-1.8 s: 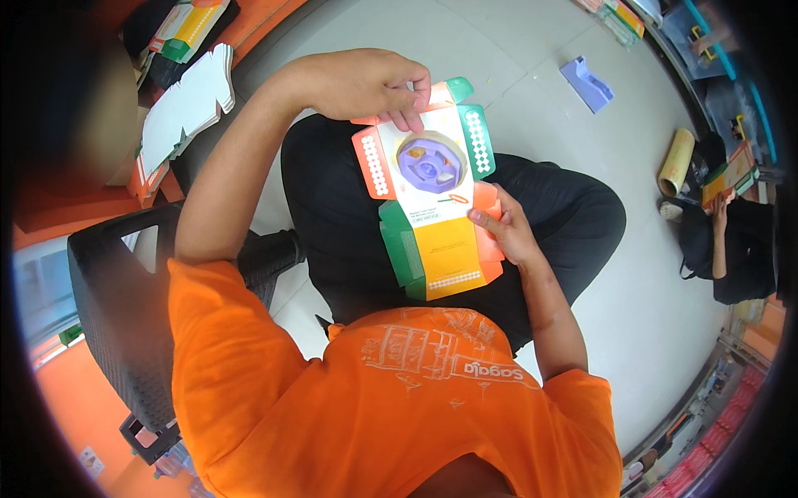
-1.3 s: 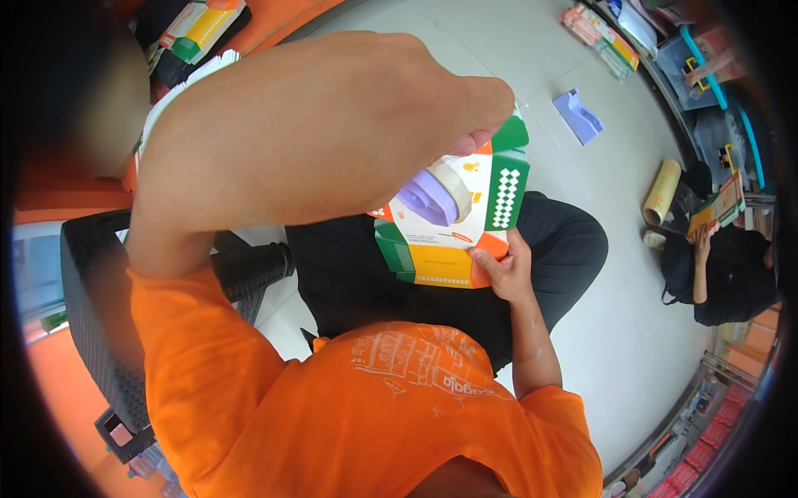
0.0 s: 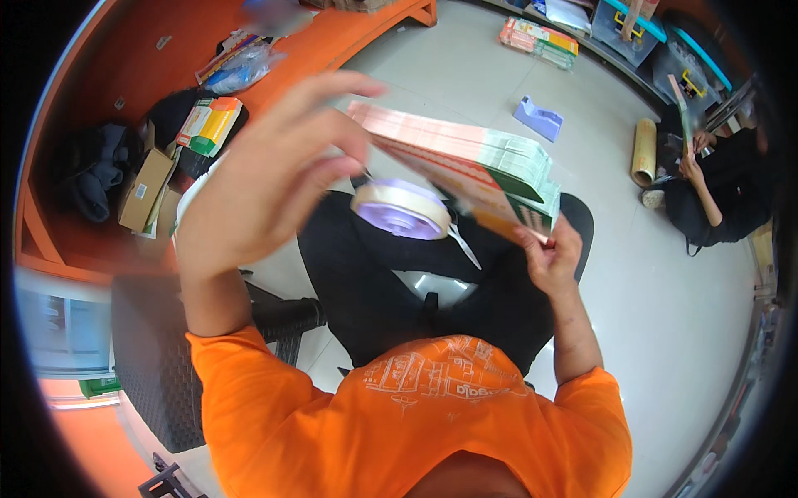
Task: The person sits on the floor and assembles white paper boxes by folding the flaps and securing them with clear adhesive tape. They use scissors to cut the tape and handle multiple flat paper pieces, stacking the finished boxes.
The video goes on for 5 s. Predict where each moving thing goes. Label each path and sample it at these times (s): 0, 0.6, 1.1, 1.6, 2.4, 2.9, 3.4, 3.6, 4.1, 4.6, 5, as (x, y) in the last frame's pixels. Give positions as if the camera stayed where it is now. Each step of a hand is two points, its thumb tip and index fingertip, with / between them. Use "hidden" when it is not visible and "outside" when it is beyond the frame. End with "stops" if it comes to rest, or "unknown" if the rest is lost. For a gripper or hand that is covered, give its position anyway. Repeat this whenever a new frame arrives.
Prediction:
stack of flat paper box blanks: (464, 172) (413, 201) (393, 143) (405, 111) (387, 122) (409, 214) (434, 254) stops
clear tape roll with purple core: (400, 209) (318, 115) hidden hidden hidden (379, 62) (347, 75) (370, 99) (420, 158) (417, 170) (413, 157)
left hand: (352, 166)/(349, 160) (308, 103)/(303, 119) (323, 99)/(325, 101) (343, 45)/(330, 44) outside (355, 32)/(348, 18) (335, 26)/(327, 24) (353, 50)/(347, 51) (415, 117)/(403, 114) (417, 131)/(403, 130) (408, 117)/(393, 119)
right hand: (518, 227)/(527, 215) (476, 218)/(468, 206) (443, 154)/(435, 143) (434, 149)/(433, 144) (422, 141)/(420, 111) (455, 239)/(457, 218) (462, 266)/(465, 262) (461, 266)/(466, 265) (464, 269)/(484, 271) (477, 261)/(501, 253) (434, 184)/(438, 172)

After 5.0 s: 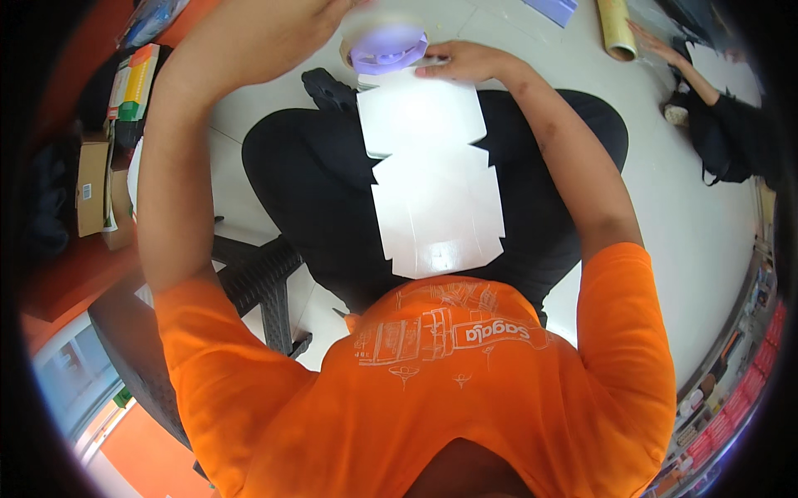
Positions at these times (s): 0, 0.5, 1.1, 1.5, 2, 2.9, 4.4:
clear tape roll with purple core: (385, 46) (354, 37) (390, 46) (435, 26) (440, 83) (427, 118) hidden
left hand: outside outside outside outside (413, 6)/(400, 18) (400, 46)/(398, 54) (418, 94)/(421, 103)
right hand: (420, 76)/(424, 59) (417, 88)/(414, 77) (419, 61)/(422, 34) (406, 93)/(462, 51) (450, 106)/(479, 79) (421, 116)/(434, 102) (420, 116)/(439, 119)

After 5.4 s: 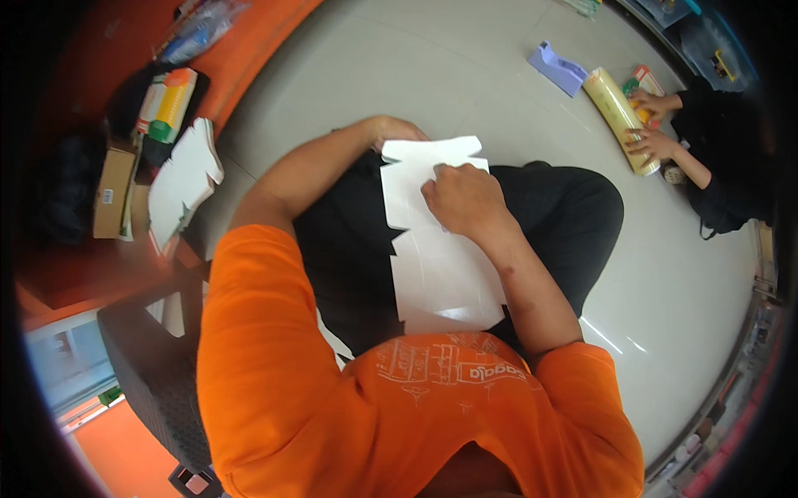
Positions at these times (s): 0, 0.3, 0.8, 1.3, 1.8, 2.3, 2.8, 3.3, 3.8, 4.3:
left hand: (427, 152)/(433, 161) (433, 142)/(433, 159) (435, 153)/(431, 160) (434, 161)/(425, 162) (405, 121)/(393, 120) (446, 250)/(428, 212) (445, 249)/(437, 232) stops
right hand: (434, 186)/(446, 193) (429, 189)/(443, 197) (438, 193)/(448, 190) (435, 199)/(446, 207) (434, 209)/(447, 207) (434, 206)/(442, 200) (469, 148)/(470, 144) (460, 168)/(456, 154) (440, 174)/(428, 168) (522, 154)/(512, 128)

